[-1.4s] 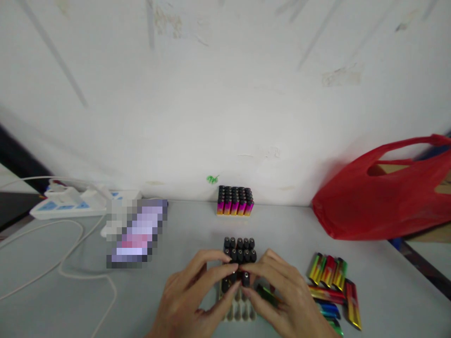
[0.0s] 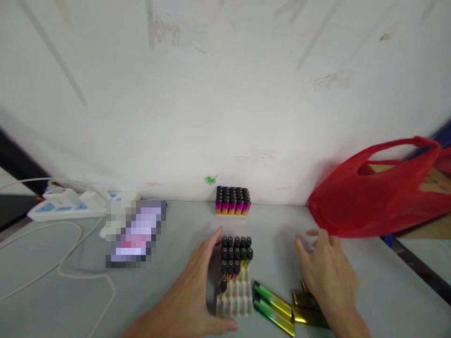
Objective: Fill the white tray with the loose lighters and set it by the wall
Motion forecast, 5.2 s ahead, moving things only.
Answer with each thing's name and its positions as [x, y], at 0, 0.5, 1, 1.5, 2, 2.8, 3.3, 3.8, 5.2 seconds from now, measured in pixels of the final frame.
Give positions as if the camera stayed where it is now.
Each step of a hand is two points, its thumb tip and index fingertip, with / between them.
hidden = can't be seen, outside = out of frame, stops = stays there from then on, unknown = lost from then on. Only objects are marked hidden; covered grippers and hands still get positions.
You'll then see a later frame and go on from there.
red and gold lighter: [322, 267] [322, 267] [311, 254] [301, 242] [286, 253] [279, 254] [279, 257] [274, 258] [270, 260]
right hand: [303, 235]/[311, 235] [322, 250]/[323, 258] unknown

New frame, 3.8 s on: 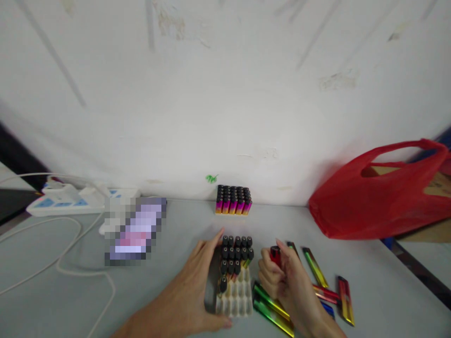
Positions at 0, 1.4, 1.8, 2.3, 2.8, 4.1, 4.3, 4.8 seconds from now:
red and gold lighter: [276, 258] [270, 261] [247, 274] [246, 273] [245, 269] stops
green and gold lighter: [292, 248] [292, 248] [292, 248] [292, 248] [292, 248] [279, 256] [282, 256] [279, 259]
right hand: [277, 240]/[278, 274] [270, 247]/[260, 257] [248, 283]/[243, 270] [246, 283]/[243, 269] [279, 244]/[280, 238] [276, 239]/[273, 270] [278, 241]/[287, 275] [275, 246]/[283, 277]

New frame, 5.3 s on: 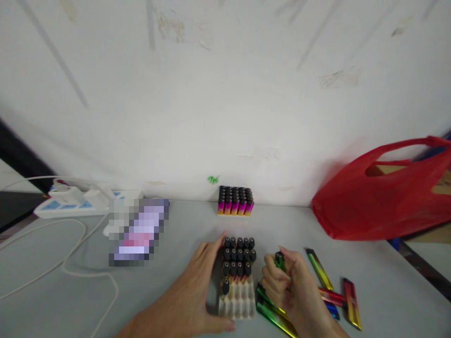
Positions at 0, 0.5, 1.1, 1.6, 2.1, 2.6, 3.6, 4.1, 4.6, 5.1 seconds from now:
green and gold lighter: [280, 262] [277, 262] [261, 267] [254, 270] stops
green and gold lighter: [319, 269] [319, 269] [319, 269] [319, 269] [319, 269] hidden hidden [282, 255] [280, 257] [281, 262]
right hand: [275, 247]/[285, 280] [273, 246]/[274, 276] [263, 262]/[254, 262] [254, 271]/[251, 264] [252, 275]/[251, 273] [289, 243]/[291, 237] [287, 239]/[281, 248] [280, 237]/[270, 253] [279, 238]/[274, 262] [276, 250]/[285, 279]

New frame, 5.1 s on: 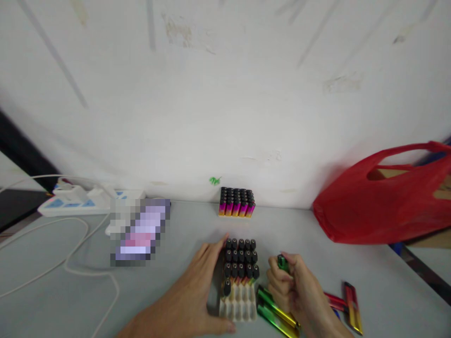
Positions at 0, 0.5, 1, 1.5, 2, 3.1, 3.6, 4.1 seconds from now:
green and gold lighter: [283, 265] [282, 262] [282, 265] [277, 263] [270, 284] [255, 286] [257, 289] [257, 289]
green and gold lighter: [276, 306] [276, 306] [276, 306] [276, 306] [276, 306] [276, 306] [276, 306] [273, 270]
right hand: [278, 252]/[287, 281] [279, 247]/[283, 279] [277, 251]/[286, 282] [277, 243]/[270, 267] [270, 266]/[261, 271] [256, 282]/[252, 286] [266, 291]/[271, 287] [262, 267]/[269, 272]

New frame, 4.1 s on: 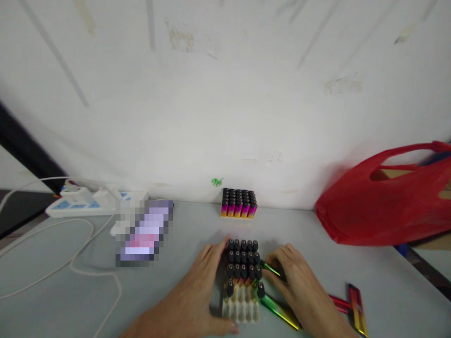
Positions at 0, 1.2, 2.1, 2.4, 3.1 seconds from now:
green and gold lighter: [275, 270] [292, 265] [285, 267] [288, 264] [268, 312]
right hand: [263, 268]/[271, 273] [285, 252]/[296, 284] [281, 251]/[287, 284] [284, 250]/[287, 281] [283, 319]/[261, 306]

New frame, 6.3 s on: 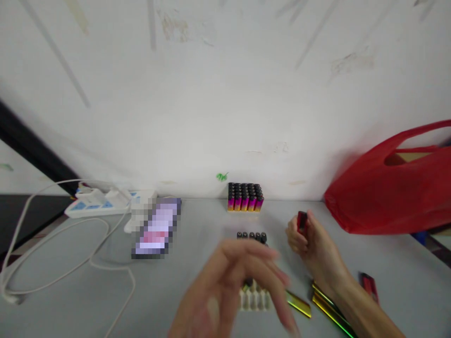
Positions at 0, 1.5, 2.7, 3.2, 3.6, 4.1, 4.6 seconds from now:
red and gold lighter: [302, 223] [296, 239] [280, 296] [261, 284] [260, 280] [258, 279] [256, 282]
right hand: [301, 210]/[297, 235] [291, 224]/[300, 254] [291, 301]/[278, 285] [259, 301]/[256, 279] [259, 294]/[256, 274] [256, 295]/[255, 273] [252, 297]/[253, 275]

